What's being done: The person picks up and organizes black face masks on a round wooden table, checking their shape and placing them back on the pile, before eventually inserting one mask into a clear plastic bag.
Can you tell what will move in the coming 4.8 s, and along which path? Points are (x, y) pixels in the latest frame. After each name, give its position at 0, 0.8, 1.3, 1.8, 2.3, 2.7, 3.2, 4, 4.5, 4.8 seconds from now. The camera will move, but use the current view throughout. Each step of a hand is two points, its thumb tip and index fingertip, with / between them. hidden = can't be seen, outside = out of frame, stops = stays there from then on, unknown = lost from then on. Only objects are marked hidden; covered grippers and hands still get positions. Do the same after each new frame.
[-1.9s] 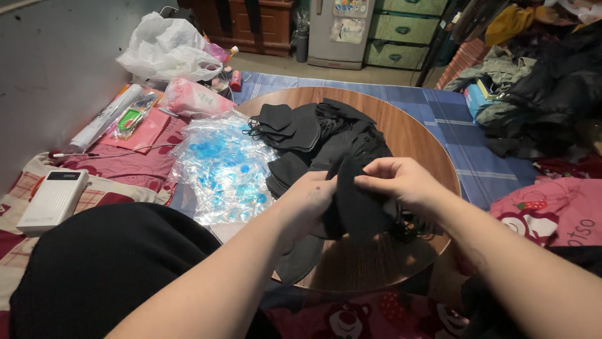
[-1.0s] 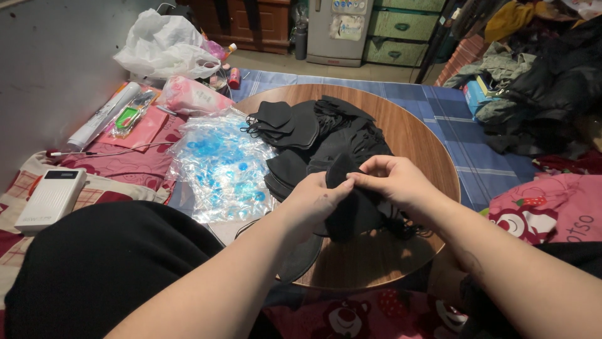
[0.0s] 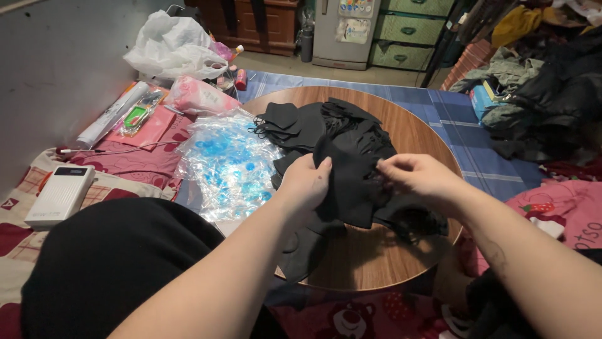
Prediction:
stack of black face masks: (346, 184) (338, 188) (339, 190) (341, 190) (343, 190) (339, 190) (339, 196) (362, 199) stops
black face mask: hidden (399, 182) (399, 182) (400, 180) (400, 180) (426, 148) (371, 191) hidden hidden hidden
left hand: (325, 156)/(325, 162) (320, 168)/(317, 172) (323, 169)/(319, 173) (326, 172)/(322, 176) (325, 173)/(322, 177) (326, 171)/(326, 182) (363, 168)/(358, 183) (379, 184)/(365, 181) (377, 196)/(367, 183) (370, 192)/(363, 181)
right hand: (377, 162)/(377, 169) (392, 202)/(411, 177) (394, 201)/(413, 173) (391, 201)/(407, 169) (394, 190)/(406, 178) (438, 131)/(449, 146) (365, 177)/(374, 175) (358, 182)/(365, 182) (355, 186)/(365, 184) (359, 179)/(370, 173)

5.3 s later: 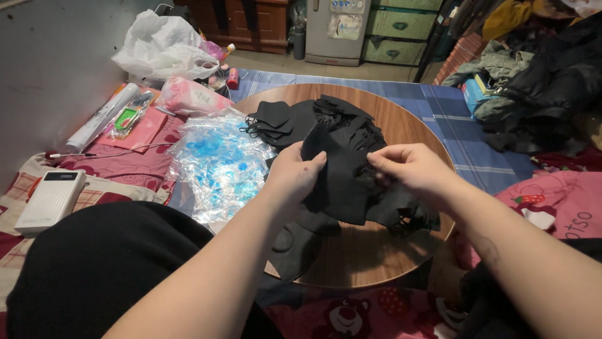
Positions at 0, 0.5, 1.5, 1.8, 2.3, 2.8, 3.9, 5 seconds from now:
stack of black face masks: (339, 177) (346, 191) (346, 182) (323, 171) (312, 168) (288, 155) (322, 164) (335, 184)
black face mask: hidden hidden hidden hidden (356, 190) (356, 190) (369, 179) (363, 179)
left hand: (326, 153)/(320, 150) (346, 161)/(340, 169) (351, 147)/(351, 171) (305, 147)/(305, 157) (290, 142)/(290, 150) (270, 134)/(271, 142) (312, 134)/(313, 149) (342, 135)/(355, 165)
right hand: (368, 159)/(363, 160) (354, 167)/(346, 152) (360, 156)/(354, 150) (373, 174)/(377, 162) (365, 189)/(375, 182) (372, 179)/(383, 171) (368, 197)/(379, 160) (355, 153)/(360, 157)

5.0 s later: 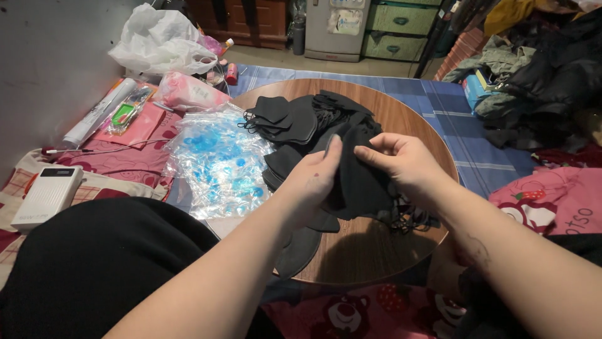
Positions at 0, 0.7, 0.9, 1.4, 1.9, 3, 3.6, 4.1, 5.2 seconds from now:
stack of black face masks: (335, 181) (356, 180) (356, 180) (330, 159) (332, 164) (316, 169) (331, 157) (355, 178) (353, 178)
black face mask: hidden hidden hidden (374, 188) (374, 188) (367, 174) (357, 167) hidden hidden
left hand: (342, 130)/(355, 161) (363, 164)/(356, 169) (361, 164)/(357, 173) (315, 122)/(319, 138) (308, 125)/(307, 140) (299, 146)/(298, 157) (351, 143)/(350, 162) (330, 116)/(347, 154) (353, 148)/(350, 160)
right hand: (355, 149)/(360, 153) (355, 153)/(361, 159) (355, 152)/(364, 155) (364, 153)/(368, 151) (349, 180)/(353, 168) (367, 176)/(378, 155) (361, 148)/(361, 150) (352, 161)/(359, 162) (360, 148)/(369, 137)

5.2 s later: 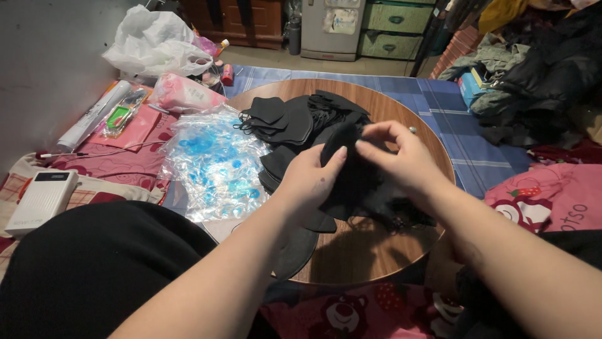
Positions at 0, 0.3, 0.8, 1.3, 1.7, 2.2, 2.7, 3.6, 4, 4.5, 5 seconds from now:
stack of black face masks: (348, 177) (347, 176) (330, 171) (311, 166) (311, 166) (316, 167) (316, 168) (331, 183) (352, 181) stops
black face mask: hidden hidden hidden (400, 194) (400, 194) (399, 198) (400, 170) (356, 178) hidden hidden hidden
left hand: (348, 147)/(345, 160) (347, 147)/(345, 158) (297, 138)/(300, 149) (288, 137)/(293, 148) (289, 138)/(293, 150) (293, 142)/(295, 153) (294, 141)/(297, 153) (339, 133)/(349, 159) (348, 133)/(355, 159) (363, 155)/(355, 165) (360, 160)/(357, 168)
right hand: (355, 147)/(364, 135) (342, 165)/(347, 172) (366, 151)/(371, 157) (391, 203)/(405, 175) (380, 198)/(396, 174) (372, 201)/(387, 185) (403, 148)/(417, 149) (354, 158)/(356, 155) (354, 159)/(357, 158) (354, 159)/(359, 159) (347, 157)/(353, 145)

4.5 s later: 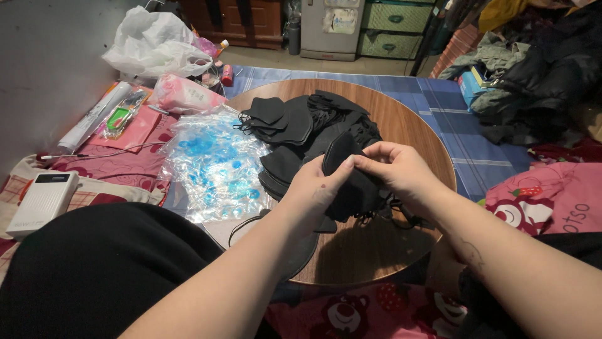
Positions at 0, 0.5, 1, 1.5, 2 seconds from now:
stack of black face masks: (352, 184) (353, 181) (332, 167) (321, 162) (326, 170)
left hand: (362, 155)/(355, 166) (359, 160)/(357, 168) (311, 132)/(313, 140) (304, 138)/(303, 145) (311, 150)/(317, 159)
right hand: (354, 160)/(358, 159) (347, 157)/(352, 146) (364, 150)/(367, 155) (381, 187)/(400, 160) (375, 190)/(399, 141)

